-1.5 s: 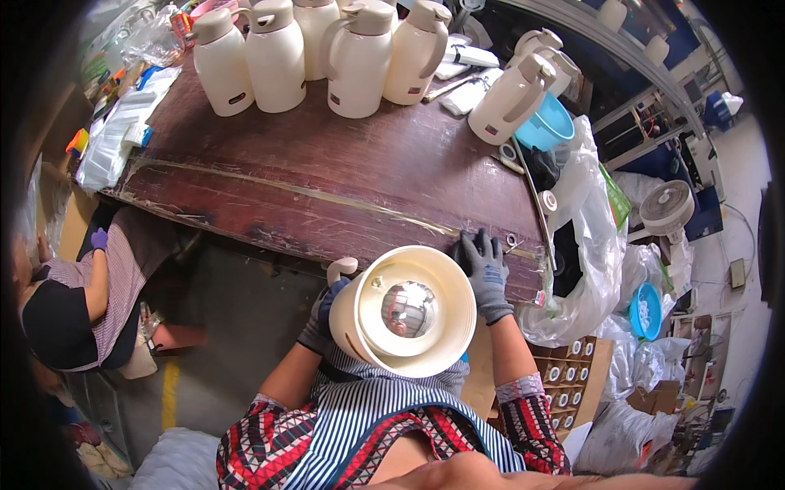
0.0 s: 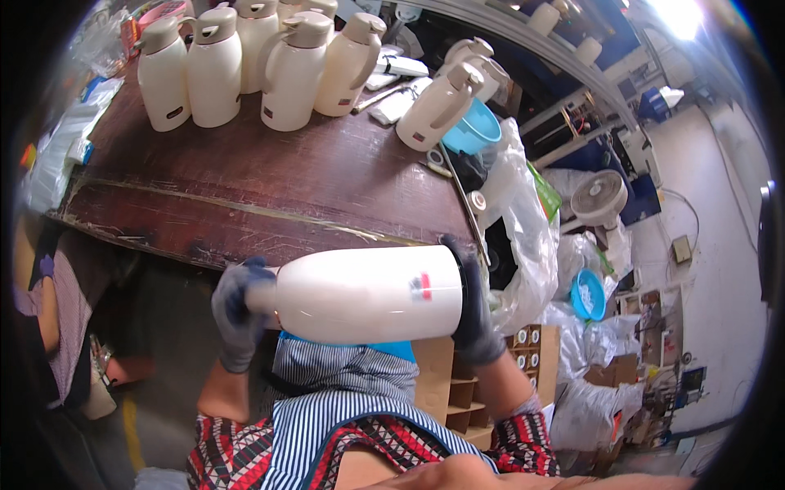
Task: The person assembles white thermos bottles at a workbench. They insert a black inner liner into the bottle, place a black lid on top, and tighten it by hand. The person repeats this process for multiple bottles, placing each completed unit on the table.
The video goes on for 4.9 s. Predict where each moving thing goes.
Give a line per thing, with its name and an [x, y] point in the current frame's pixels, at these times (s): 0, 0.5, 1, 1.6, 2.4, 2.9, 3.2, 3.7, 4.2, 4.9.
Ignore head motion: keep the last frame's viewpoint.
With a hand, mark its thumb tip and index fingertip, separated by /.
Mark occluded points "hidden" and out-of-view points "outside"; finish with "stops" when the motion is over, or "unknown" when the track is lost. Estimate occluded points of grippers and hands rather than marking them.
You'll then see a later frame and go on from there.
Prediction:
white thermos jug: [362, 295] [361, 312] [391, 329] [394, 350] [394, 347] [376, 356] [376, 340] [372, 331] [319, 331] [329, 291]
black round base cap: [461, 289] [455, 315] hidden hidden hidden [443, 368] [438, 339] [431, 317] [329, 306] [366, 244]
small metal ring key: [443, 242] [443, 242] [443, 242] [443, 242] [443, 242] [443, 242] [443, 242] [443, 242] [441, 244] [422, 265]
left hand: [277, 298]/[269, 288] [278, 313]/[268, 295] [329, 360]/[326, 344] [344, 377]/[348, 368] [347, 353]/[344, 338] [308, 314]/[308, 309] [298, 317]/[296, 315] [306, 303]/[305, 306] [278, 295]/[295, 285] [307, 336]/[308, 310]
right hand: [442, 301]/[437, 256] [458, 313]/[443, 277] [461, 319]/[437, 298] [468, 338]/[434, 318] [443, 342]/[429, 323] [432, 411]/[423, 357] [463, 327]/[438, 293] [440, 344]/[412, 283] [427, 287]/[441, 246] [438, 272]/[433, 263]

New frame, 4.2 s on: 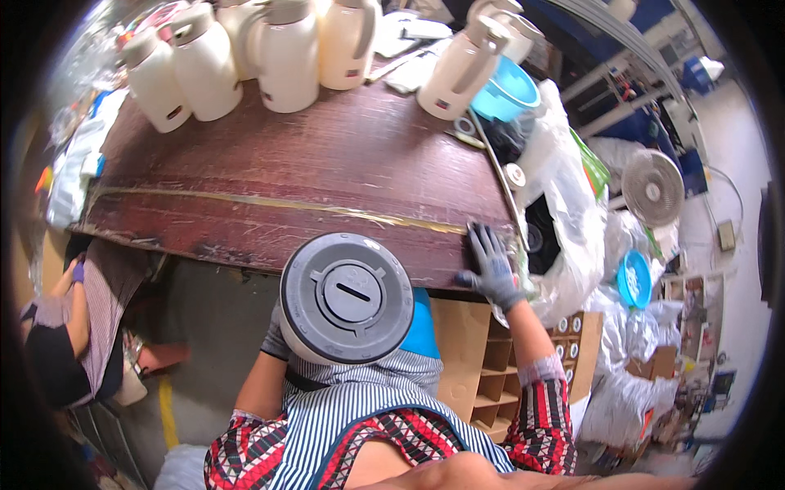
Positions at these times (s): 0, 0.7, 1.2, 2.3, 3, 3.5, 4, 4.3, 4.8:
white thermos jug: [337, 321] [349, 278] [336, 261] [407, 341] [414, 348] [406, 344] [414, 331] [419, 348] [416, 358]
black round base cap: [347, 295] [389, 226] [355, 179] [438, 292] [459, 311] [446, 318] [450, 296] [462, 328] [468, 336]
small metal ring key: [472, 227] [444, 255] [399, 227] [477, 290] [466, 292] [453, 296] [448, 218] stops
left hand: [293, 285]/[313, 273] [326, 326]/[329, 297] [345, 360]/[350, 315] [400, 309]/[401, 271] [440, 344]/[444, 289] [419, 358]/[432, 300] [421, 322]/[424, 257] [430, 362]/[447, 280] [442, 362]/[443, 285]
right hand: [456, 275]/[472, 229] [462, 264]/[457, 253] [416, 229]/[408, 218] [487, 294]/[482, 284] [473, 299]/[469, 291] [474, 315]/[463, 315] [468, 251]/[452, 223] [460, 356]/[436, 296] [460, 311]/[454, 277]

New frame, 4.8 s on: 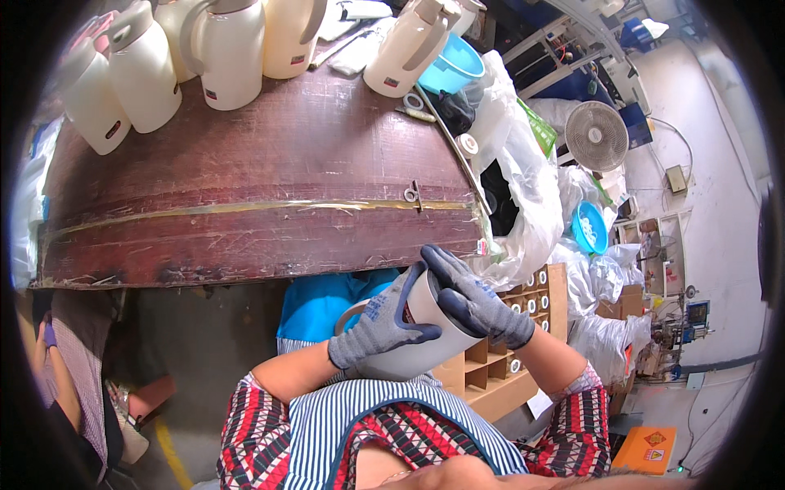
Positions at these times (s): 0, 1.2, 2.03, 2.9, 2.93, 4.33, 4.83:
white thermos jug: [411, 337] [388, 301] [381, 308] [399, 346] [398, 347] [402, 346] [410, 353]
black round base cap: [456, 305] [407, 269] [393, 265] [449, 324] [448, 325] [467, 331] [481, 347]
small metal ring key: [413, 195] [413, 195] [425, 240] [450, 329] [448, 331] [471, 323] hidden
left hand: [438, 335]/[420, 260] [407, 268]/[427, 258] [341, 248]/[380, 252] [401, 307]/[411, 271] [402, 312]/[412, 273] [357, 367]/[349, 316] [351, 367]/[352, 338]
right hand: [446, 282]/[430, 251] [411, 369]/[356, 362] [429, 262]/[425, 234] [474, 324]/[458, 316] [473, 328]/[455, 319] [476, 319]/[478, 311] [483, 334]/[481, 338]

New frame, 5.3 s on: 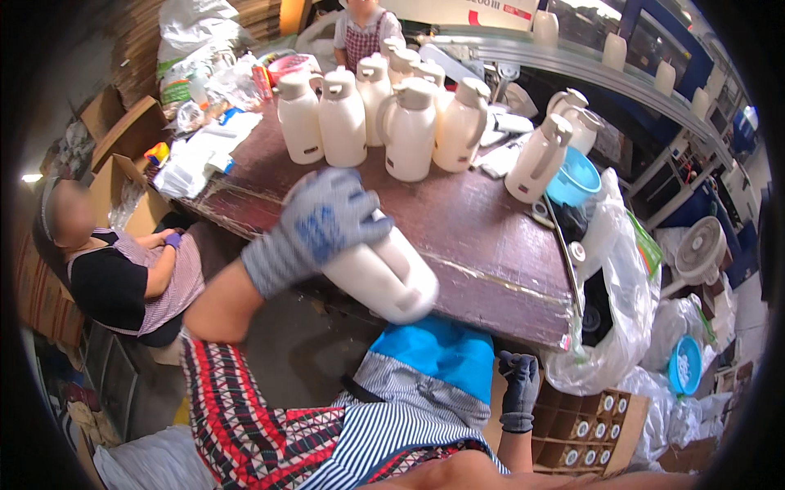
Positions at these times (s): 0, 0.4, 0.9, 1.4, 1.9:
white thermos jug: [374, 267] [277, 162] [251, 165] stops
white thermos jug: [410, 132] [410, 132] [410, 132] [365, 224] [383, 319]
left hand: [369, 230]/[380, 228] [277, 133]/[277, 135] [322, 169]/[344, 125] [356, 167]/[368, 151] [385, 277]/[393, 264]
right hand: [524, 358]/[512, 361] [505, 328]/[499, 330] [525, 284]/[542, 273] [549, 408]/[568, 401] [554, 457]/[575, 455]

